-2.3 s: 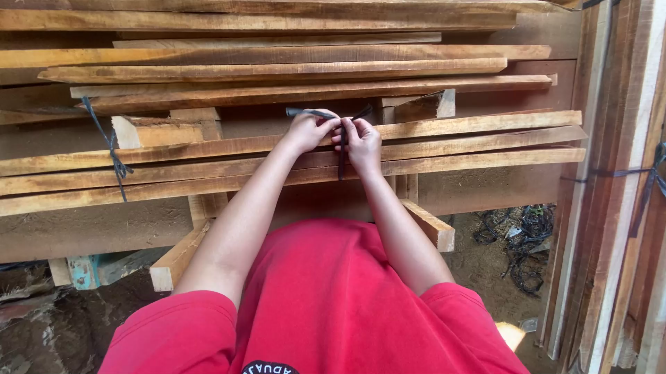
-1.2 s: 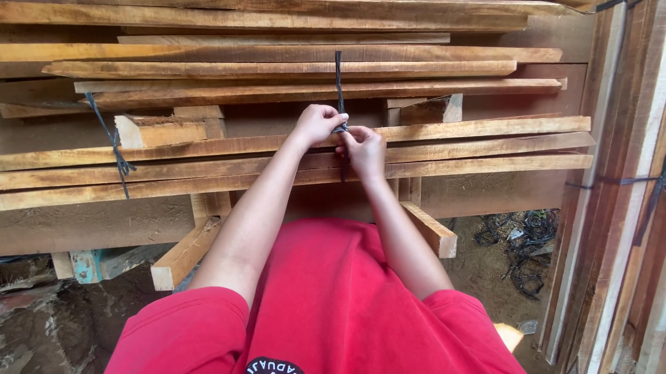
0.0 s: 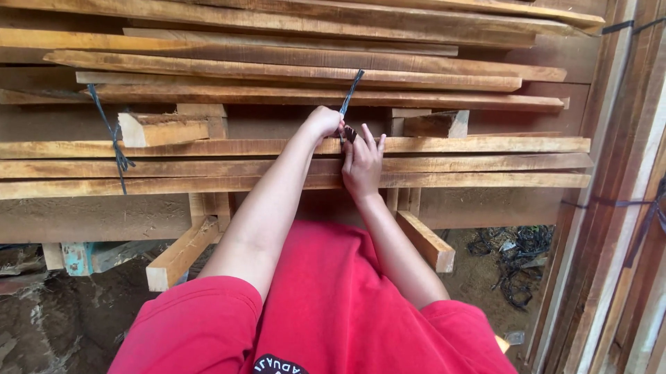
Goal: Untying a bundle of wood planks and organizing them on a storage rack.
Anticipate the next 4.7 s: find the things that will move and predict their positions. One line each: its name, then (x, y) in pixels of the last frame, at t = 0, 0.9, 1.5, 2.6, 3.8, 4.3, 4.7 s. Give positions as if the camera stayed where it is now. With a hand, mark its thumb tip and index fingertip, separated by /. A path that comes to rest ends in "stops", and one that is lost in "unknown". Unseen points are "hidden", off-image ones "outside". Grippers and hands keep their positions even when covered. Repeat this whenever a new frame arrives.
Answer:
black tie strap: (344, 130) (344, 130) (346, 133) (344, 140) (346, 133) (342, 141) (347, 115)
right hand: (347, 143)/(345, 136) (344, 136)/(347, 148) (350, 138)/(347, 149) (340, 153)/(345, 161) (342, 142)/(345, 152) (340, 148)/(340, 155) (347, 121)/(357, 120)

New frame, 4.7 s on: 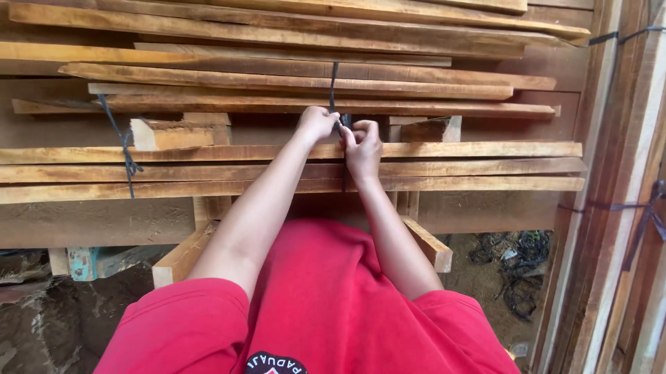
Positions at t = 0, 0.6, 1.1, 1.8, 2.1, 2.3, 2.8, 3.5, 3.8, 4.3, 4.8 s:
tied bundle of wooden planks: (302, 169) (302, 169) (302, 169) (302, 169) (302, 169) (302, 169) (302, 169) (302, 169) (302, 169) (279, 175) (272, 195)
black tie strap: (341, 123) (344, 130) (343, 135) (344, 138) (345, 139) (345, 138) (339, 135) (342, 137) (339, 137) (335, 166) hidden
left hand: (335, 120)/(333, 124) (345, 122)/(347, 124) (333, 139)/(338, 137) (340, 141)/(340, 138) (340, 142)/(339, 138) (339, 139)/(338, 139) (340, 129)/(336, 132) (341, 116)/(338, 119) (336, 112)/(331, 119) (290, 159)/(269, 157) (280, 205)/(266, 167)
right hand: (342, 128)/(351, 127) (341, 137)/(343, 134) (344, 134)/(343, 136) (341, 146)/(340, 136) (345, 145)/(345, 145) (337, 146)/(343, 153) (341, 139)/(349, 145) (333, 155)/(346, 164) (329, 145)/(345, 157) (293, 153)/(323, 155) (299, 204)/(317, 170)

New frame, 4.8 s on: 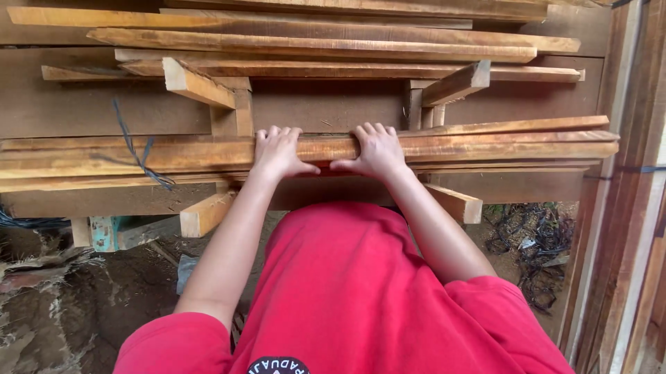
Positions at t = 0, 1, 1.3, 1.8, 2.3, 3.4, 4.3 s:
tied bundle of wooden planks: (310, 154) (308, 160) (312, 159) (312, 165) (314, 169) (309, 115) (303, 117)
black tie strap: hidden hidden (386, 149) (393, 158) (395, 163) (399, 115) (404, 115)
left hand: (313, 171)/(299, 134) (316, 178)/(314, 143) (291, 158)/(299, 171) (300, 146)/(303, 158) (299, 159)/(304, 163) (282, 87)/(305, 108) (243, 122)/(275, 129)
right hand: (335, 165)/(352, 134) (340, 181)/(349, 141) (337, 176)/(341, 143) (339, 185)/(337, 146) (341, 186)/(336, 147) (336, 140)/(335, 98) (342, 139)/(343, 105)

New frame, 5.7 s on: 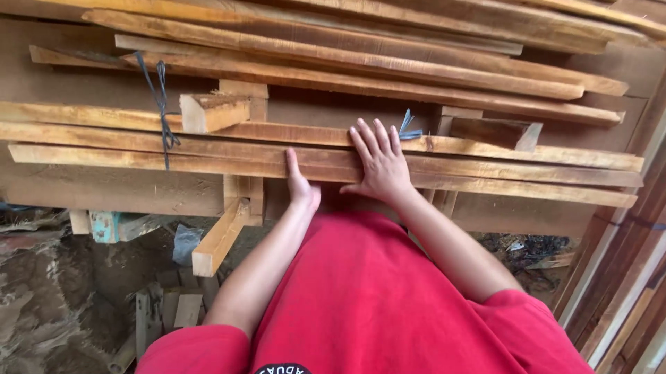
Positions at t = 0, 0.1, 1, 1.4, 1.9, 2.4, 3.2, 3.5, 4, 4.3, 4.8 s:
tied bundle of wooden planks: (325, 156) (323, 159) (328, 159) (324, 150) (318, 156) (324, 183) (483, 250) (601, 269) outside outside outside
black tie strap: (407, 132) (408, 135) (406, 135) (393, 130) (390, 140) (428, 169) (650, 324) outside (625, 317) (636, 264) outside
left hand: (284, 148)/(294, 149) (287, 149)/(296, 152) (281, 148)/(292, 149) (257, 153)/(272, 158) (238, 162)/(252, 160) (223, 185)/(245, 173) (437, 240)/(441, 190) (621, 280)/(562, 217) outside/(623, 166) outside outside
right hand: (346, 189)/(351, 128) (353, 189)/(350, 129) (336, 179)/(346, 126) (375, 150)/(396, 139) (372, 162)/(390, 153) (412, 195)/(439, 179) (608, 336)/(633, 288) (627, 367)/(611, 351) (591, 302)/(572, 301) (609, 248)/(576, 248) (640, 209)/(600, 223)

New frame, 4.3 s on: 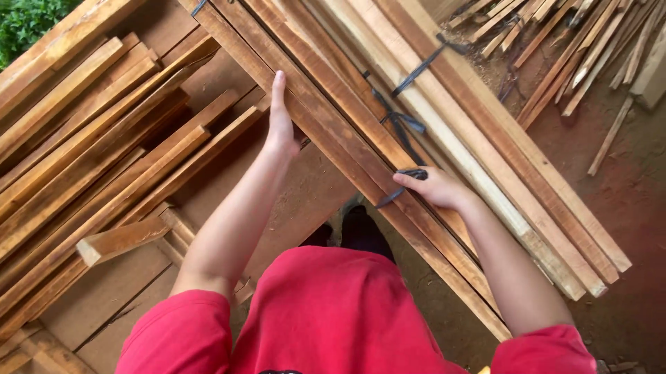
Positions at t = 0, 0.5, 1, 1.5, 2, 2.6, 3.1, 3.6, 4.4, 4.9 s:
tied bundle of wooden planks: (338, 119) (345, 65) (355, 58) (351, 49) (355, 52) (356, 53) (353, 68) (340, 96) stops
black tie strap: (411, 176) (402, 125) (402, 117) (396, 102) (411, 100) stops
left hand: (281, 68)/(285, 93) (278, 15)/(281, 38) (287, 12)/(288, 47) (311, 43)/(289, 43) (303, 45)/(279, 39) (305, 44)/(280, 41) (304, 46)/(275, 44) (236, 101)/(210, 90) (67, 267)/(50, 263) (79, 305)/(77, 303)
right hand: (389, 180)/(404, 188) (386, 126)/(397, 153) (389, 117)/(394, 137) (384, 130)/(406, 110) (380, 172)/(404, 122) (381, 162)/(417, 117) (381, 160)/(417, 110) (371, 159)/(400, 118) (199, 238)/(195, 203) (205, 193)/(211, 175)

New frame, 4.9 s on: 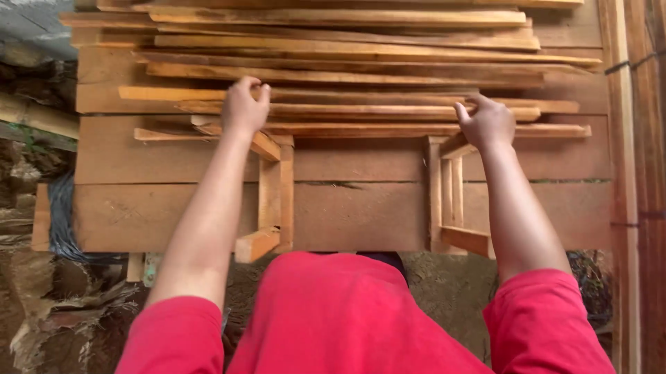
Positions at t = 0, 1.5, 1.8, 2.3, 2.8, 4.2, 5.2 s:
thin wooden plank with pointed end: (359, 65) (359, 65) (332, 28) (316, 36) (320, 160) (332, 179) (330, 242)
left hand: (267, 90)/(258, 86) (303, 81)/(284, 60) (293, 90)/(286, 70) (290, 101)/(289, 88) (302, 172)/(297, 153) (321, 187)/(309, 178) (323, 233)/(311, 226)
right hand: (452, 109)/(465, 102) (359, 85)/(377, 57) (370, 89)/(382, 70) (391, 104)/(393, 87) (392, 172)/(396, 160) (357, 182)/(371, 178) (360, 232)/(375, 228)

